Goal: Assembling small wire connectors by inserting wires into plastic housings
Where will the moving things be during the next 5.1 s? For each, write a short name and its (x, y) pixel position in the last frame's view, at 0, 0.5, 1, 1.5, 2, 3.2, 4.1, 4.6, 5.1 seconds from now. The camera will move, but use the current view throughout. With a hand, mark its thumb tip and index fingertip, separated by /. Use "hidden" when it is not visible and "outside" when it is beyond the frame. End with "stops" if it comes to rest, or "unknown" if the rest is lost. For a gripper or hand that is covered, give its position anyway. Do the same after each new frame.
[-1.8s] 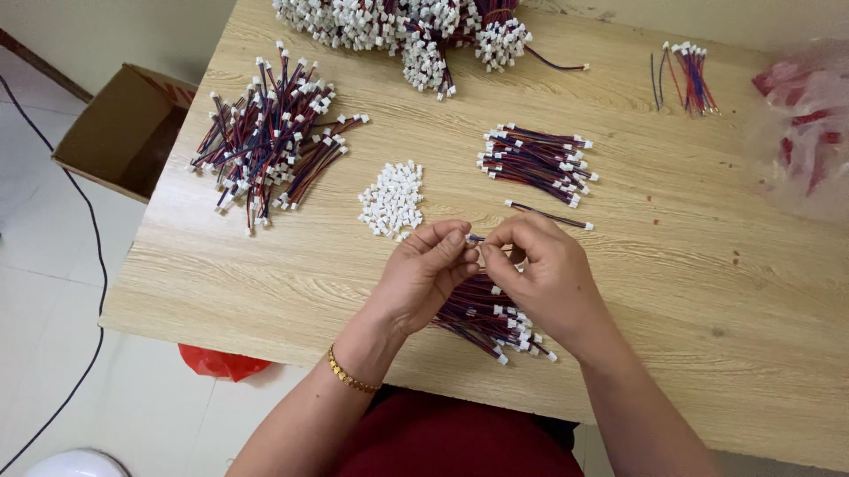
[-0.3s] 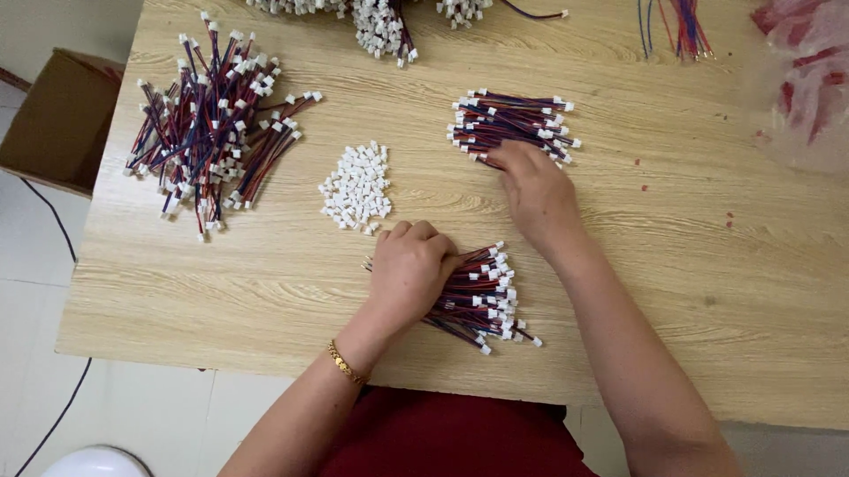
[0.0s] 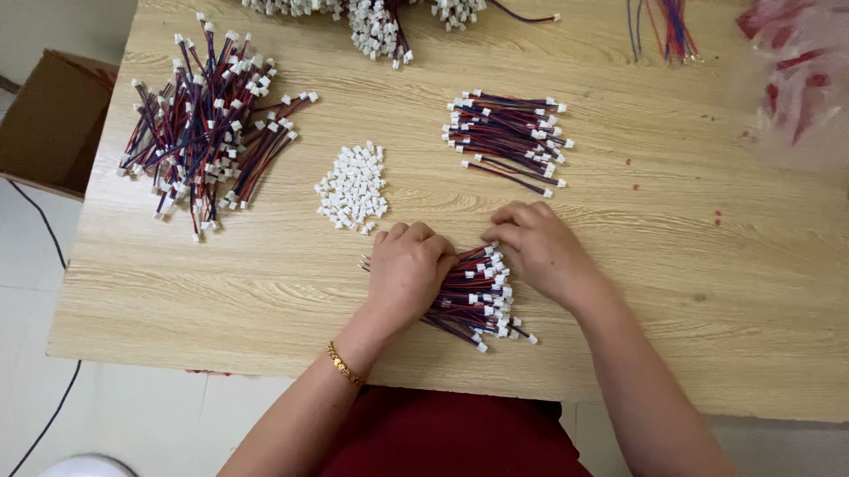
red and blue wire lead with white plug: (464, 253) (485, 222) (475, 247) (475, 239) (453, 250) (455, 240) (470, 209) (473, 205) (473, 235)
left hand: (454, 259)/(447, 254) (431, 272)/(422, 234) (486, 269)/(486, 214) (405, 251)/(415, 254) (435, 253)/(442, 254) (435, 239)/(435, 235) (385, 157)/(375, 141) (384, 153)/(383, 151) (437, 225)/(440, 210)
right hand: (504, 249)/(490, 241) (531, 228)/(525, 210) (507, 257)/(498, 253) (547, 241)/(542, 224) (451, 256)/(447, 249) (459, 243)/(458, 243) (466, 209)/(464, 211) (466, 207)/(467, 209) (470, 236)/(471, 238)

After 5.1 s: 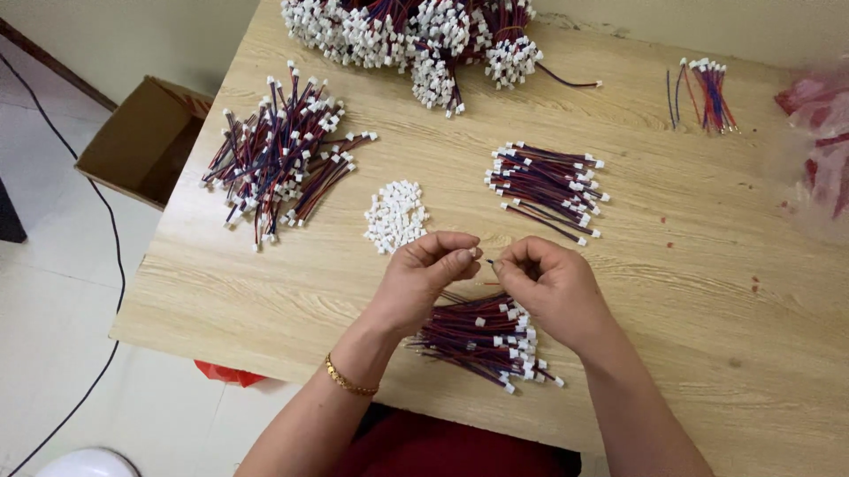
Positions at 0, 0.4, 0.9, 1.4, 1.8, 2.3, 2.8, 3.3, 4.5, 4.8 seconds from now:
red and blue wire lead with white plug: (501, 268) (495, 276) (495, 275) (489, 271) (491, 260) (505, 263) (506, 262) (509, 256) (546, 238) (546, 238)
small white plastic housing: (474, 250) (473, 263) (478, 265) (478, 266) (470, 252) (474, 252) (477, 255) (483, 250) (509, 226) (509, 226)
left hand: (468, 255)/(473, 242) (463, 264)/(474, 253) (469, 268)/(477, 255) (470, 264)/(478, 257) (463, 253)/(468, 244) (468, 253)/(476, 243) (471, 254)/(477, 243) (478, 248)/(484, 238) (496, 279)/(502, 272) (498, 265)/(516, 258)
right hand: (499, 268)/(500, 270) (495, 279)/(495, 282) (493, 280)/(497, 287) (486, 271)/(490, 281) (488, 260)/(486, 253) (492, 266)/(494, 270) (494, 260)/(495, 270) (498, 251)/(497, 256) (507, 260)/(502, 254) (516, 275)/(515, 248)

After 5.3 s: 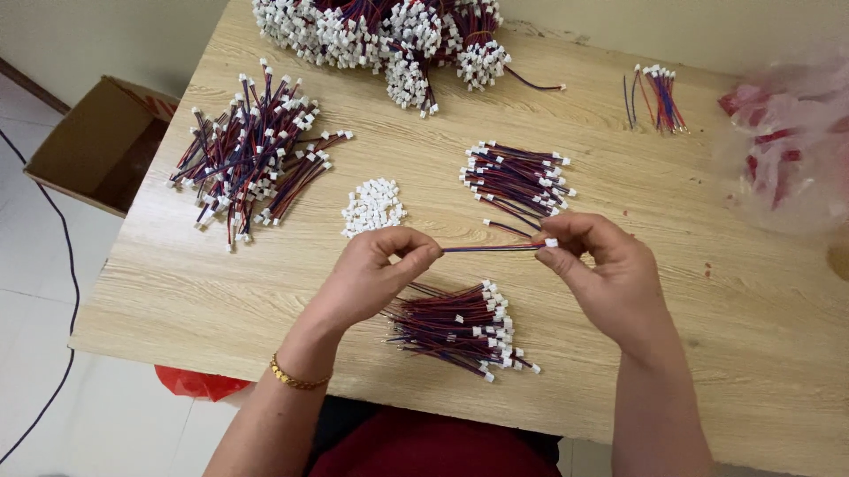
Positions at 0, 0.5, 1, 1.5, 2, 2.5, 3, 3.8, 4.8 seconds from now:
red and blue wire lead with white plug: (488, 248) (468, 261) (473, 254) (475, 254) (460, 260) (473, 240) (480, 245) (480, 265) (474, 264)
left hand: (433, 247)/(439, 250) (453, 264)/(454, 266) (442, 243)/(450, 247) (455, 244)/(457, 245) (442, 257)/(446, 248) (394, 184)/(386, 181) (422, 211)/(425, 206) (462, 256)/(465, 254) (456, 254)/(458, 255)
right hand: (540, 253)/(544, 223) (465, 261)/(465, 258) (479, 259)/(475, 260) (477, 254)/(473, 260) (456, 260)/(459, 261) (469, 239)/(467, 242) (475, 241)/(474, 245) (477, 263)/(475, 265) (468, 265)/(467, 266)

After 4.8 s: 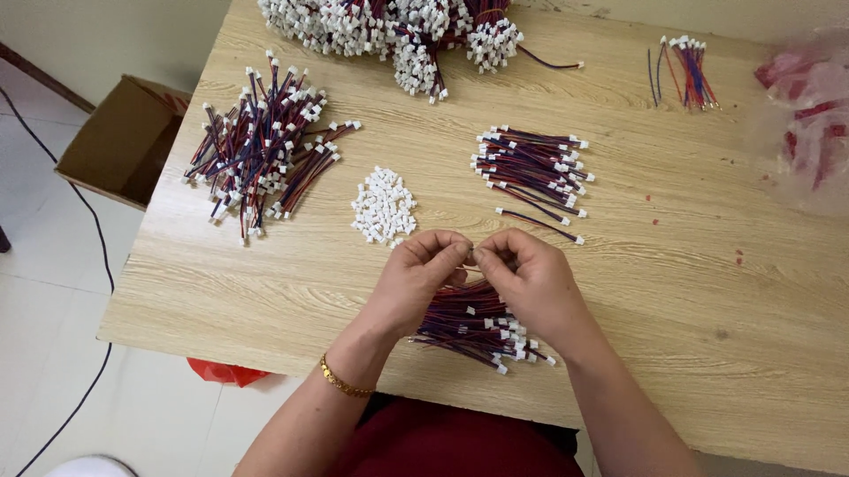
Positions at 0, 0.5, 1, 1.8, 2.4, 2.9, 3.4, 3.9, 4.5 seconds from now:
red and blue wire lead with white plug: (484, 256) (486, 255) (488, 255) (487, 254) (488, 260) (484, 252) (487, 249) (501, 244) (500, 248)
left hand: (465, 246)/(467, 246) (459, 245)/(465, 235) (462, 249)/(470, 238) (465, 250)/(472, 243) (465, 249)/(474, 242) (464, 242)/(473, 233) stops

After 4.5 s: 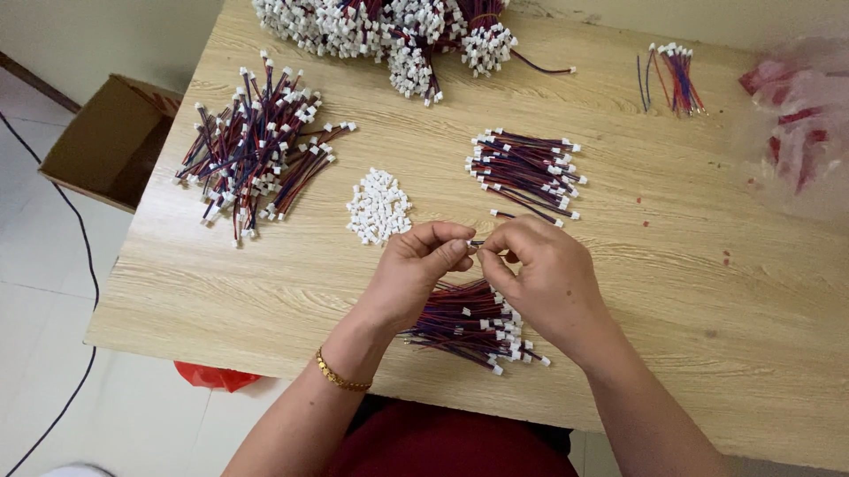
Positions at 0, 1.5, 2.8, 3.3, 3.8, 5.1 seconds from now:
red and blue wire lead with white plug: (496, 249) (534, 223) stops
red and blue wire lead with white plug: hidden (480, 270) (468, 248) (474, 251) (473, 241) (472, 254)
small white plastic housing: (471, 244) (497, 206) stops
left hand: (462, 241)/(469, 232) (484, 267)/(476, 262) (442, 238)/(449, 240) (453, 247)/(453, 245) (462, 243)/(461, 238) (449, 245)/(451, 242)
right hand: (482, 248)/(489, 254) (496, 261)/(493, 258) (483, 251)/(480, 254) (482, 251)/(480, 256) (476, 246)/(475, 254) (474, 254)/(472, 247)

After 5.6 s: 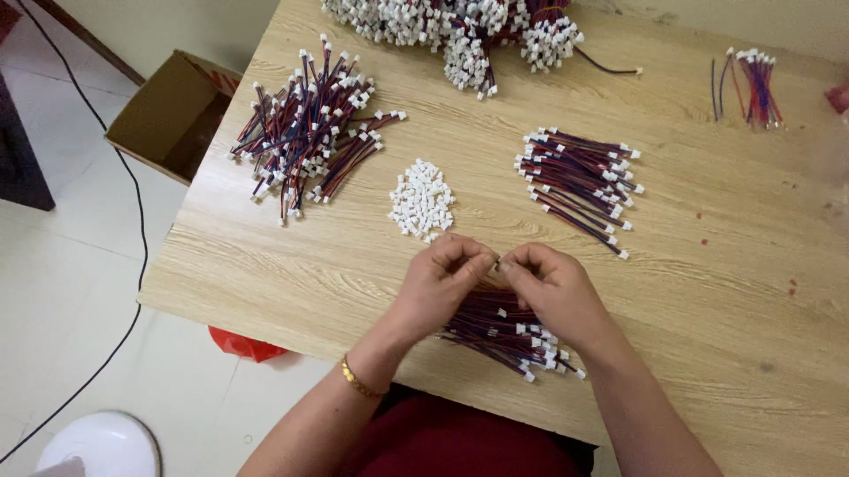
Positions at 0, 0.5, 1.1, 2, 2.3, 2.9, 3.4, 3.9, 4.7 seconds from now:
red and blue wire lead with white plug: (504, 266) (524, 251) (526, 251) (515, 258) (517, 258) (516, 260) (518, 253) (520, 252) (530, 247)
small white plastic housing: hidden hidden (487, 221) (496, 249) (496, 248) (501, 253) (499, 243) stops
left hand: (488, 258)/(489, 260) (457, 200)/(454, 197) (483, 224)/(489, 216) (486, 246)/(493, 239) (486, 246)/(495, 238) (490, 250)/(496, 241) (495, 244)/(500, 228) stops
right hand: (505, 270)/(503, 274) (517, 248)/(517, 251) (517, 247)/(516, 250) (516, 262)/(513, 265) (517, 259)/(516, 265) (517, 266)/(516, 273) (518, 255)/(516, 260) (517, 252)/(514, 254) (524, 247)/(527, 253)

